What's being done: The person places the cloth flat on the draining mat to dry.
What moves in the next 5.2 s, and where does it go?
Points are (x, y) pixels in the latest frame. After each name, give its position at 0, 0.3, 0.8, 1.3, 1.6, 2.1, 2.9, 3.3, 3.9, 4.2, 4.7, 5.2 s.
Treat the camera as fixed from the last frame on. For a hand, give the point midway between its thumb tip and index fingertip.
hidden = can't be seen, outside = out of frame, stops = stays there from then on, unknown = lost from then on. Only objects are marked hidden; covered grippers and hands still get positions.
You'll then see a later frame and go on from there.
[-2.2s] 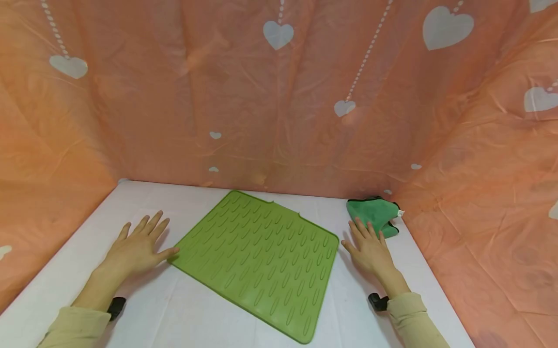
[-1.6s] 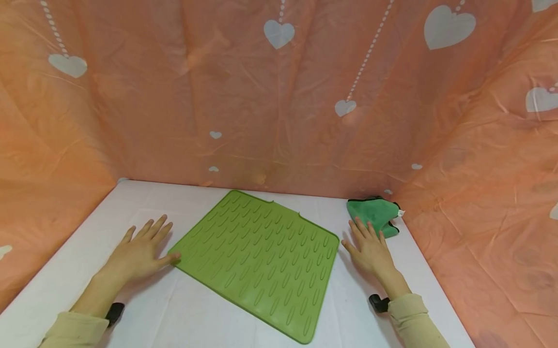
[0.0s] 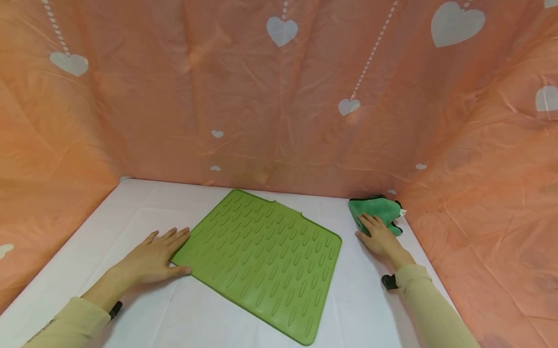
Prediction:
green cloth with black trim: (377, 212) (376, 212) (373, 212) (376, 203) (367, 197) (317, 205) (272, 245) (270, 247) (273, 249) (274, 249) (274, 244) (278, 242)
right hand: (354, 224) (356, 224) (366, 219) (377, 204) (367, 200) (318, 214) (263, 280) (273, 260) (305, 243) (305, 250) (309, 238) (317, 230)

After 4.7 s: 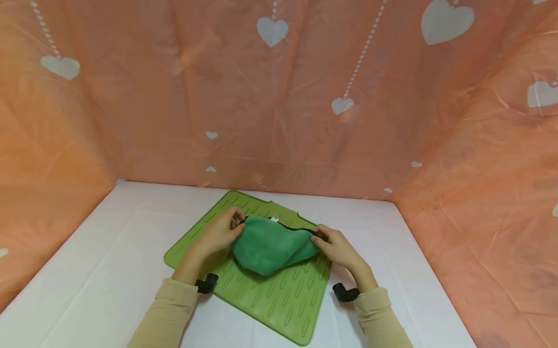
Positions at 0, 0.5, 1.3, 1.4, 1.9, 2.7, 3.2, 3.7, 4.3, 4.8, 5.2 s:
green cloth with black trim: (270, 245) (274, 243) (273, 247) (272, 246) (267, 235) (267, 236) (267, 236) (267, 235) (269, 237) (269, 228) (267, 227)
left hand: (242, 223) (233, 221) (233, 241) (234, 240) (228, 217) (229, 227) (232, 223) (233, 243) (235, 260) (240, 227) (239, 219)
right hand: (306, 237) (313, 229) (321, 256) (318, 251) (320, 229) (312, 243) (312, 240) (298, 243) (283, 262) (289, 239) (289, 227)

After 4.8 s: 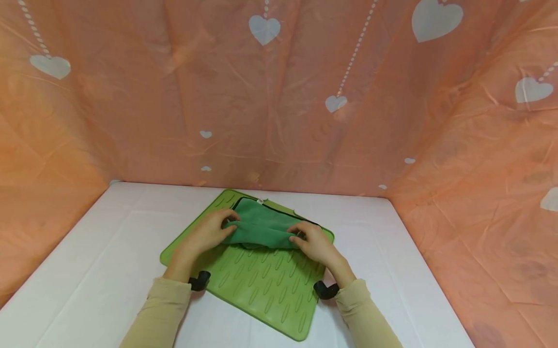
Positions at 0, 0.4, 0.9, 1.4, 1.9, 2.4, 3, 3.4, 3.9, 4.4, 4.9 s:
green cloth with black trim: (264, 226) (263, 225) (262, 225) (263, 225) (262, 224) (260, 221) (256, 217) stops
left hand: (236, 225) (235, 218) (234, 221) (226, 242) (224, 235) (222, 217) (209, 220) (212, 214) (213, 212) (214, 216) (214, 217)
right hand: (284, 236) (285, 224) (284, 225) (270, 246) (268, 239) (269, 235) (276, 215) (279, 209) (271, 222) (264, 233) (268, 233)

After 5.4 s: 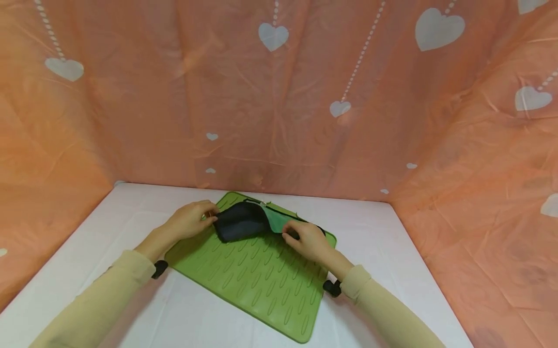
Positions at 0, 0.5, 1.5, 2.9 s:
green cloth with black trim: (261, 221) (268, 235) (261, 260) (260, 258)
left hand: (215, 218) (207, 231) (189, 273) (240, 215)
right hand: (278, 235) (285, 263) (278, 324) (309, 238)

